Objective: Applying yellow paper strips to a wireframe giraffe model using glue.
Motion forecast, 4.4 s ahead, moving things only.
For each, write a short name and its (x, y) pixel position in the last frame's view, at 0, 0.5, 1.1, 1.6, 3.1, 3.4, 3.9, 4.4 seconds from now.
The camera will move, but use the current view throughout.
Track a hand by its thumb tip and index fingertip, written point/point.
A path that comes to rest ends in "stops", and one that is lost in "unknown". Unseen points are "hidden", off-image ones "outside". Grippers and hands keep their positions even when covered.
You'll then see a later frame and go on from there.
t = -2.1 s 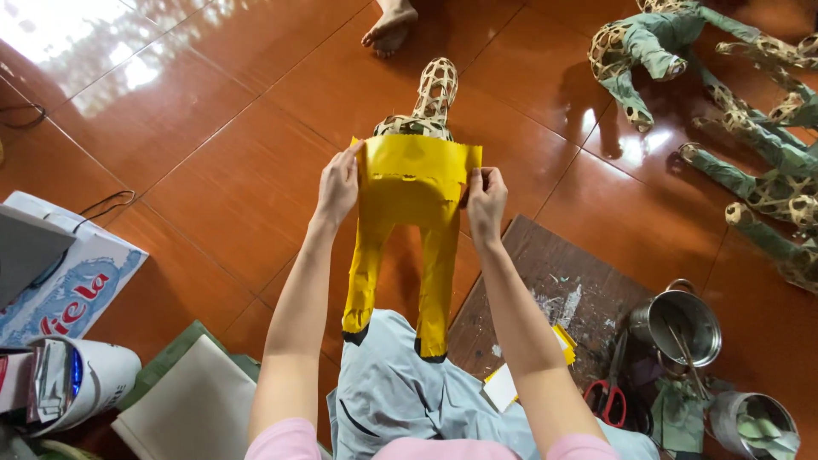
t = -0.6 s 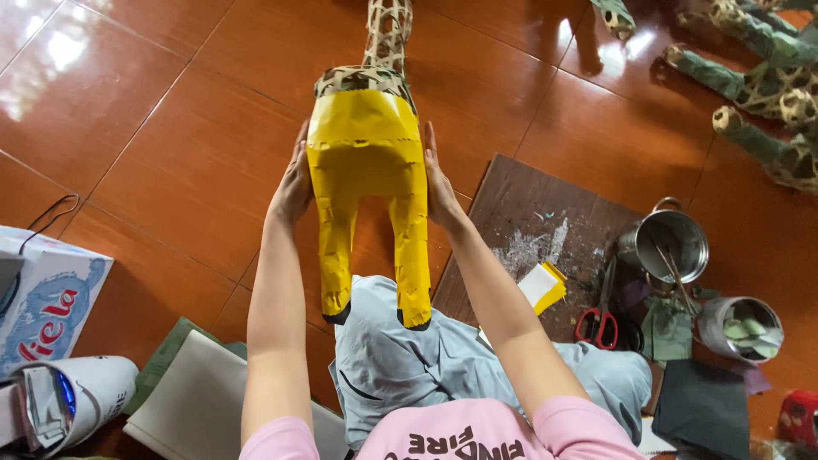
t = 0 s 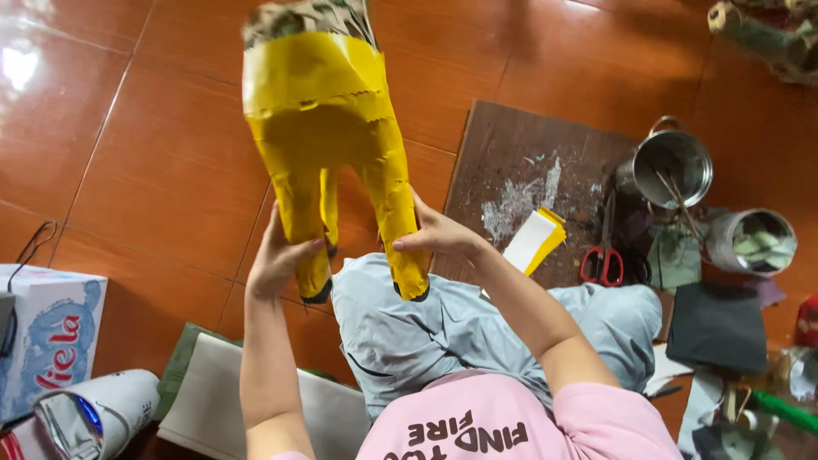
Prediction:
woven bamboo giraffe model: (326, 109) (366, 143) (370, 139) (397, 126) stops
yellow paper strip: (313, 70) (420, 261) (406, 254) (402, 230) stops
yellow paper strip with white back: (525, 244) (525, 244) (525, 244) (521, 254) (570, 277) stops
left hand: (324, 244)/(302, 192) (366, 225)/(357, 196) (363, 224)/(356, 206) (366, 258)/(363, 252) (446, 253)/(445, 231) (419, 259)/(418, 233) (451, 252)/(454, 214) (501, 247)/(504, 221)
right hand: (395, 243)/(384, 185) (410, 248)/(409, 227) (408, 254)/(418, 212) (522, 269)/(522, 257) outside outside (817, 277)/(816, 261) (750, 205)/(743, 186)

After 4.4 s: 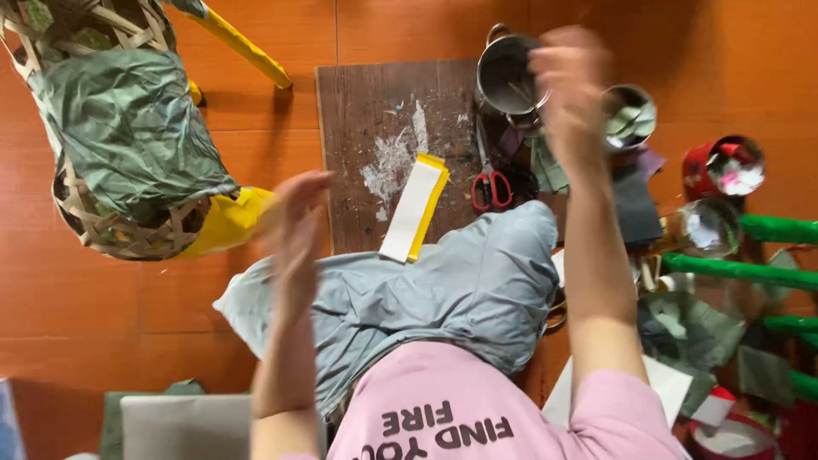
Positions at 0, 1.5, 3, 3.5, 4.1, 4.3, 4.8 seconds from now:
yellow paper strip with white back: (410, 211) (376, 210) (371, 206) (373, 209) (373, 207) (373, 208) (374, 225)
wooden glue brush: hidden (485, 133) (407, 253) (363, 189) (502, 109) (477, 142) (477, 142)
left hand: (324, 211)/(323, 182) (379, 243)/(379, 242) (369, 239)/(383, 233) (372, 241)/(386, 236) (361, 227)/(376, 218) (365, 222)/(379, 212) (378, 235)/(396, 227)
right hand: (554, 81)/(543, 63) (509, 163)/(500, 160) (450, 277)/(443, 270) (395, 214)/(383, 200) (520, 142)/(510, 119) (408, 237)/(387, 223) (398, 253)/(393, 249)

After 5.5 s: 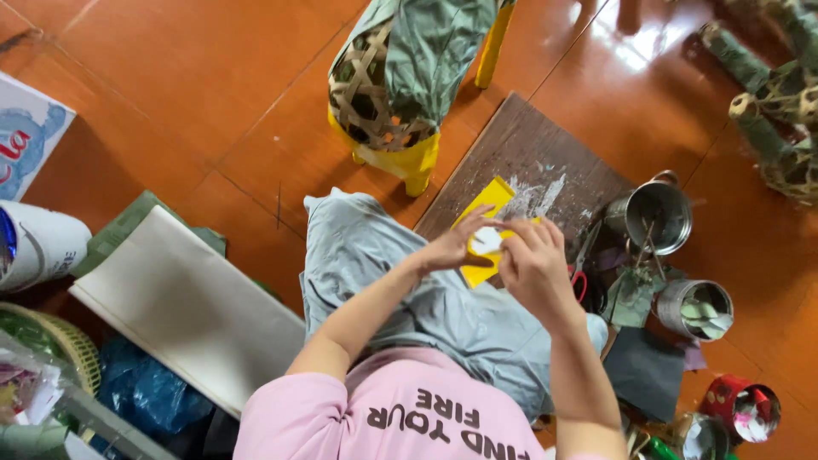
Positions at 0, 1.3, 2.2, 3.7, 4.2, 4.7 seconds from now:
yellow paper strip with white back: (486, 239) (379, 142) (371, 142) (345, 125) stops
yellow paper strip with white back: (486, 202) (486, 202) (486, 202) (465, 214) (459, 222) (440, 220)
wooden glue brush: (645, 243) (645, 243) (645, 243) (645, 243) (645, 243) (615, 225)
left hand: (490, 262)/(501, 220) (329, 62)/(337, 72) (319, 61)/(333, 51) (420, 232)/(423, 227) (453, 227)/(453, 226) (438, 241)/(438, 235)
right hand: (510, 250)/(510, 243) (437, 137)/(435, 142) (440, 133)/(464, 107) (443, 242)/(447, 239) (560, 225)/(578, 216) (594, 258)/(602, 254)

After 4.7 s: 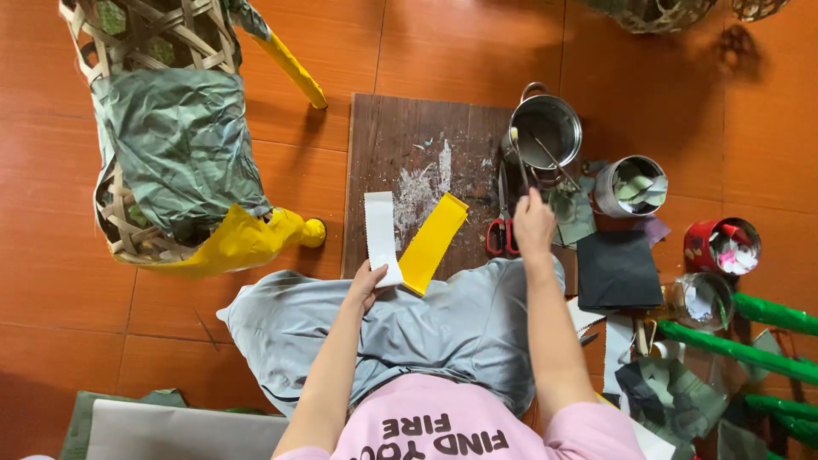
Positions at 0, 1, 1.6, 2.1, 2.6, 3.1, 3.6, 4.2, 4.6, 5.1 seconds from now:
yellow paper strip with white back: (381, 239) (383, 241) (383, 231) (382, 233) (381, 239) (372, 251) (377, 256) (363, 276) (292, 304) (120, 302)
wooden glue brush: (520, 162) (375, 231) (399, 300) (416, 296) (375, 218) (409, 236) (513, 180) (508, 195) stops
left hand: (388, 264)/(386, 257) (380, 270)/(390, 268) (382, 267)/(394, 263) (380, 265)/(392, 263) (378, 269)/(389, 267) (364, 290)/(354, 269) (371, 285)/(375, 271) (362, 285)/(342, 255) (260, 319)/(246, 307) (13, 298)/(50, 292)
right hand: (525, 195)/(531, 186) (412, 256)/(398, 240) (439, 330)/(426, 313) (452, 325)/(440, 308) (399, 244)/(392, 235) (432, 259)/(423, 246) (527, 175)/(513, 174) (381, 266)/(377, 260) (343, 283)/(336, 269) (224, 266)/(220, 262)

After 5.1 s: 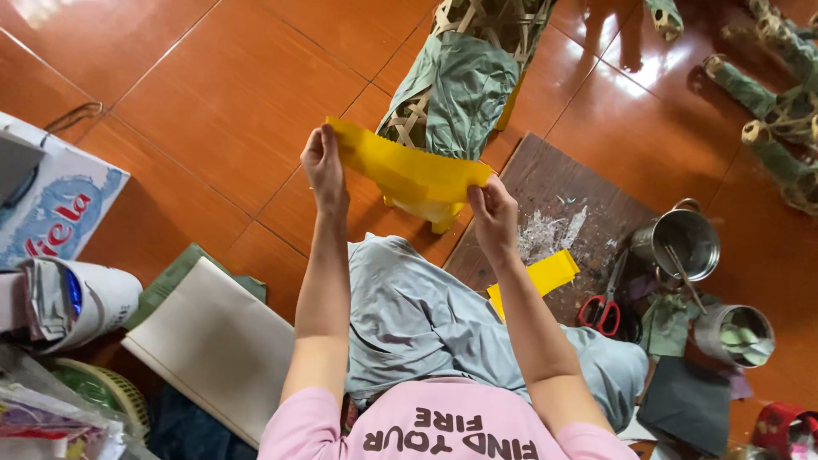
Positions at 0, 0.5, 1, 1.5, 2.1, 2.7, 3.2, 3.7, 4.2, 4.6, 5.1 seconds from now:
yellow paper strip with white back: (406, 166) (417, 164) (415, 166) (413, 173) (409, 169) (398, 161) (402, 146) stops
stack of yellow paper strips: (537, 281) (537, 281) (537, 281) (537, 281) (537, 281) (537, 281) (537, 281) (499, 281) (498, 275) (564, 247) (532, 277)
left hand: (325, 126)/(340, 137) (370, 101)/(376, 116) (376, 103)/(373, 124) (374, 101)/(380, 120) (379, 115)/(375, 104) (337, 131)/(365, 130) (344, 186)/(360, 179) (483, 282)/(486, 275) (483, 283)/(485, 279) (501, 281)/(504, 280) (512, 279)/(514, 270)
right hand: (471, 185)/(466, 182) (459, 175)/(458, 169) (453, 174)/(472, 161) (453, 181)/(485, 146) (462, 171)/(483, 146) (453, 141)/(482, 116) (487, 230)/(499, 217) (541, 266)/(557, 254) (541, 265)/(552, 253) (586, 257)/(591, 248) (541, 297)/(539, 284)

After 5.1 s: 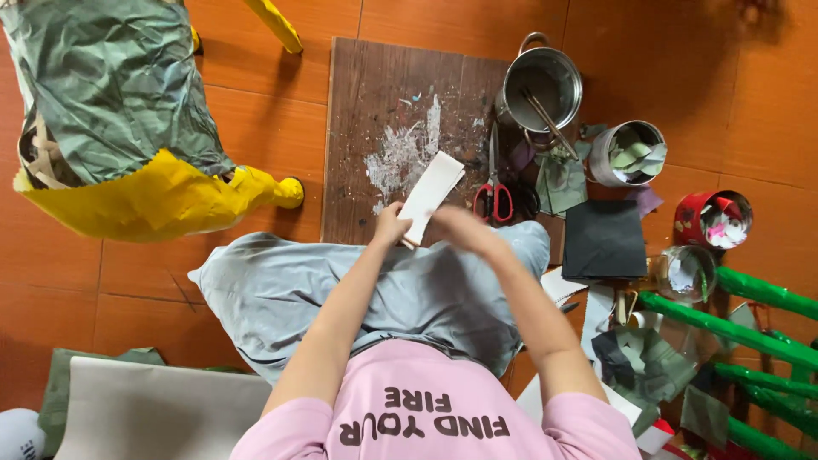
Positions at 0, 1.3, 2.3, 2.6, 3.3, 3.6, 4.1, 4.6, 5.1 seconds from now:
yellow paper strip with white back: (431, 195) (383, 206) (380, 213) (376, 207) (374, 206) (368, 203) (356, 210) (357, 211) (77, 172)
stack of yellow paper strips: (433, 201) (413, 204) stops
wooden glue brush: (544, 119) (523, 138) (364, 202) (383, 259) (364, 191) (377, 183) (499, 120) (487, 147) (487, 147)
left hand: (411, 218)/(410, 206) (370, 234)/(374, 227) (376, 237)/(381, 237) (378, 239)/(385, 236) (370, 236)/(382, 235) (366, 236)/(376, 235) (352, 248)/(359, 238) (324, 233)/(311, 226) outside
right hand: (434, 233)/(426, 221) (514, 175)/(529, 160) (403, 219)/(392, 208) (425, 285)/(415, 272) (397, 226)/(386, 206) (404, 217)/(395, 199) (498, 168)/(503, 148) (364, 205)/(360, 187) (197, 127)/(195, 130)

